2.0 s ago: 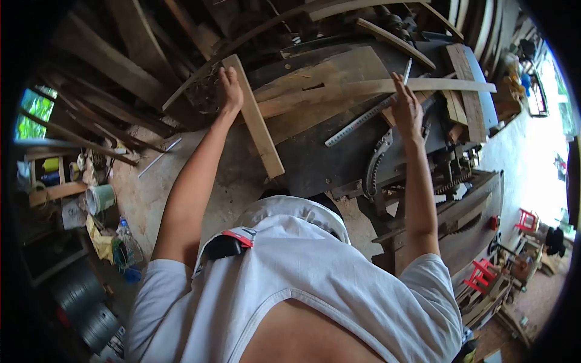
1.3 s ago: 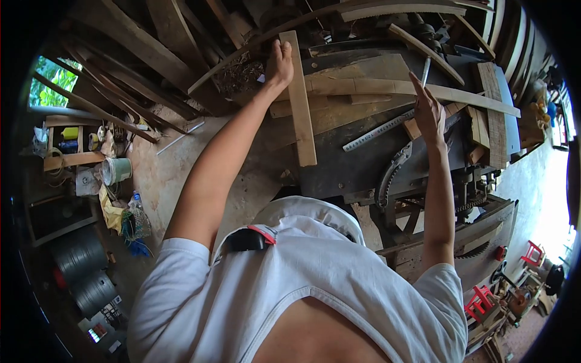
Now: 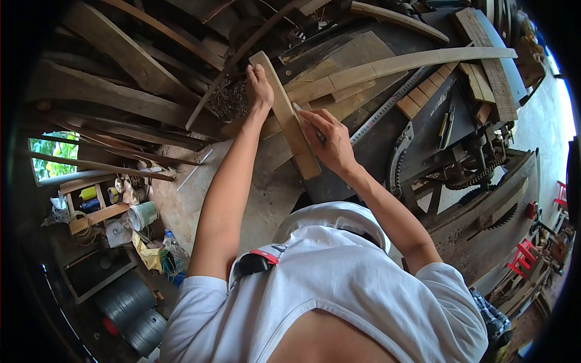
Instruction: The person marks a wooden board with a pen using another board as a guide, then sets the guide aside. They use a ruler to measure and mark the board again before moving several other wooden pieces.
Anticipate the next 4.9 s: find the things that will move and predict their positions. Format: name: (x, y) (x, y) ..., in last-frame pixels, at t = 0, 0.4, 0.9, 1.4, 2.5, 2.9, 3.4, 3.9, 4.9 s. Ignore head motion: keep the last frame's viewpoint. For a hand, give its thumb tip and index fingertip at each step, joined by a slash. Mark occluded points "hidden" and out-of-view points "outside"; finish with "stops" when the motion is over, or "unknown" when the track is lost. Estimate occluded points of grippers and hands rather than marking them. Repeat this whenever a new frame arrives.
short straight wooden board: (286, 115) (285, 113) (287, 114) (288, 113) (288, 123) (284, 128) (285, 141) (283, 139) (285, 134)
long curved wooden strip: (363, 73) (363, 73) (363, 73) (363, 73) (368, 71) (378, 84) (377, 102) stops
white and blue pen: (308, 122) (301, 116) (304, 118) (299, 108) (353, 34) (363, 44) (373, 50) (389, 151) (414, 98)
steel ruler: (390, 102) (390, 102) (390, 102) (390, 102) (390, 102) (384, 119) (410, 134) (441, 106) (441, 106)
tapered wooden piece with cross lines: (425, 91) (425, 91) (425, 91) (425, 91) (425, 91) (435, 87) (444, 105) (450, 114) (450, 114)
left hand: (258, 63)/(252, 63) (256, 63)/(254, 66) (254, 64)/(252, 65) (256, 63)/(250, 64) (263, 72)/(255, 72) (265, 71)/(257, 71) (266, 86)/(259, 83) (265, 85)/(260, 81) (261, 80)/(258, 76)
right hand: (305, 126)/(302, 114) (299, 119)/(296, 107) (304, 122)/(300, 111) (301, 113)/(294, 102) (351, 42)/(349, 40) (360, 54)/(363, 54) (369, 64)/(368, 61) (389, 178)/(386, 167) (406, 117)/(403, 98)

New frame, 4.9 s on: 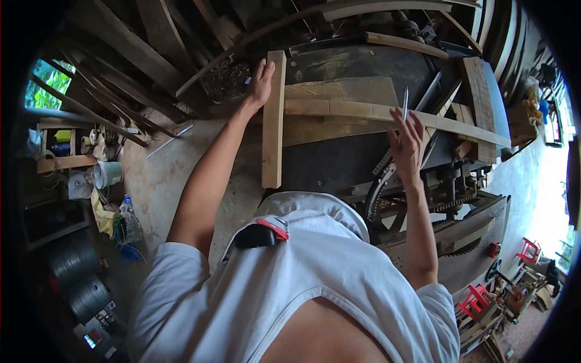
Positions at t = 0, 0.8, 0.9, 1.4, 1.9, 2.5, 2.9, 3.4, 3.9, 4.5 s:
short straight wooden board: (273, 119) (312, 111) (309, 111) (308, 111) (306, 111) (313, 111) stops
white and blue pen: (404, 113) (389, 123) (384, 124) (355, 132) (352, 134) (343, 136) (343, 136) (341, 121) (443, 114) (414, 101)
left hand: (270, 61)/(266, 58) (320, 50)/(312, 48) (314, 50)/(305, 47) (314, 49)/(304, 46) (309, 51)/(295, 49) (316, 51)/(303, 49) stops
right hand: (392, 129)/(394, 110) (378, 139)/(380, 119) (372, 140)/(376, 120) (343, 147)/(346, 125) (348, 141)/(351, 122) (339, 139)/(342, 124) (339, 139)/(342, 124) (338, 128)/(339, 113) (437, 129)/(433, 108) (413, 120)/(405, 101)

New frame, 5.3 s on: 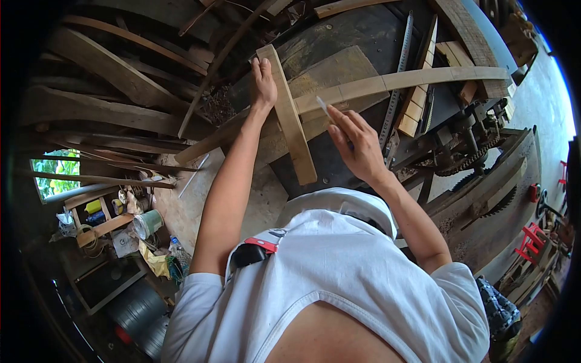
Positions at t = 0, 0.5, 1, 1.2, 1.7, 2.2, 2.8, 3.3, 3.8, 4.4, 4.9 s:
short straight wooden board: (289, 115) (291, 114) (290, 115) (291, 116) (292, 115) (292, 115) (324, 101) stops
white and blue pen: (330, 117) (315, 130) (314, 130) (313, 129) (310, 122) (306, 118) (370, 98) (358, 115) (360, 119) (358, 106) (358, 109)
left hand: (264, 59)/(256, 57) (266, 56)/(259, 54) (266, 59)/(256, 57) (266, 59)/(256, 57) (266, 60)/(259, 59) (265, 58)/(258, 56) (301, 41)/(292, 39) (307, 38)/(296, 38) (308, 36)/(297, 37) (307, 37)/(295, 39) (306, 37)/(290, 37)
right hand: (330, 130)/(331, 108) (319, 141)/(314, 122) (317, 140)/(312, 123) (313, 138)/(309, 120) (312, 132)/(307, 115) (310, 129)/(305, 111) (377, 113)/(370, 92) (363, 133)/(360, 110) (361, 131)/(359, 109) (366, 117)/(358, 99) (370, 121)/(359, 102)

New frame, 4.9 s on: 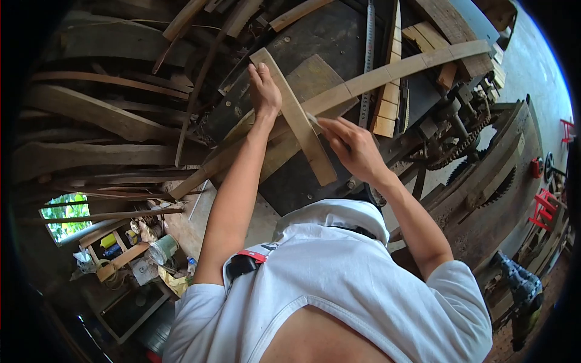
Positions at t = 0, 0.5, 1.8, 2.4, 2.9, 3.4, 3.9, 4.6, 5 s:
short straight wooden board: (296, 117) (284, 126) (279, 131) (280, 132) (280, 133) (279, 133) (280, 133) (282, 131) (272, 129)
long curved wooden strip: (318, 103) (318, 103) (318, 103) (318, 103) (318, 103) (318, 103) (318, 103) (294, 117) (283, 117)
white and blue pen: (321, 128) (383, 56) (351, 111) (318, 148) (299, 145) (294, 141) (304, 153) (371, 56) (345, 75)
left hand: (260, 61)/(248, 62) (243, 77)/(236, 76) (240, 85)/(234, 83) unknown
right hand: (336, 138)/(321, 120) (396, 81)/(380, 60) (342, 125)/(338, 110) (319, 153)/(312, 138) (300, 151)/(291, 137) (297, 147)/(287, 133) (306, 163)/(296, 147) (377, 80)/(364, 55) (353, 95)/(341, 81)

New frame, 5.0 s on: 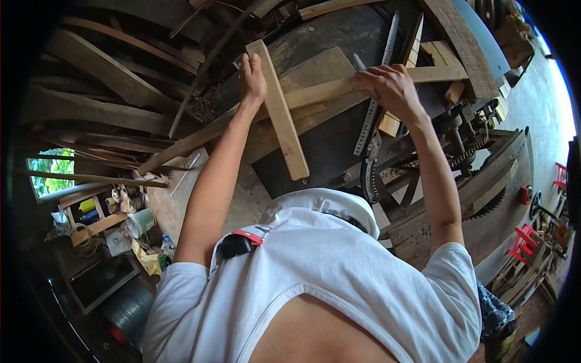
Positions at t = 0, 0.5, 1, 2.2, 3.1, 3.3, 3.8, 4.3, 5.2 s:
short straight wooden board: (279, 110) (286, 109) (290, 111) (291, 110) (292, 110) (315, 102) (332, 95) stops
white and blue pen: (363, 69) (354, 73) (356, 74) (309, 122) (332, 121) (364, 112) (362, 116) (365, 116) (360, 97)
left hand: (255, 54)/(246, 52) (265, 52)/(255, 51) (269, 52)/(260, 51) (269, 51)/(261, 50) (270, 50)/(265, 49) (297, 39)/(297, 40) (320, 28)/(312, 30) (317, 31)/(311, 36) (317, 31)/(306, 32)
right hand: (366, 90)/(359, 74) (356, 91)/(348, 73) (359, 93)/(349, 72) (309, 134)/(304, 115) (335, 134)/(332, 118) (364, 127)/(363, 108) (363, 127)/(363, 107) (364, 124)/(364, 104) (360, 103)/(358, 88)

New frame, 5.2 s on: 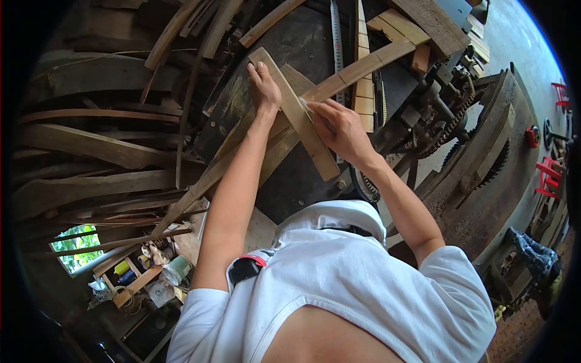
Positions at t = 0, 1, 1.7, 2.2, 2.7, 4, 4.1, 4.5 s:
short straight wooden board: (295, 113) (236, 146) (273, 133) (288, 123) stops
long curved wooden strip: (281, 123) (272, 125) (251, 150) (260, 143) stops
white and blue pen: (315, 113) (323, 70) (308, 75) (341, 90) (323, 130) (310, 128) (319, 138) (324, 143)
left hand: (256, 60)/(250, 62) (188, 109)/(189, 102) (224, 87)/(224, 80) (247, 73)/(239, 75) stops
right hand: (317, 118)/(309, 104) (335, 103)/(319, 84) (325, 103)/(300, 83) (335, 121)/(325, 90) (317, 133)/(311, 120) (310, 132)/(302, 120) (317, 141)/(308, 128) (325, 146)/(315, 134)

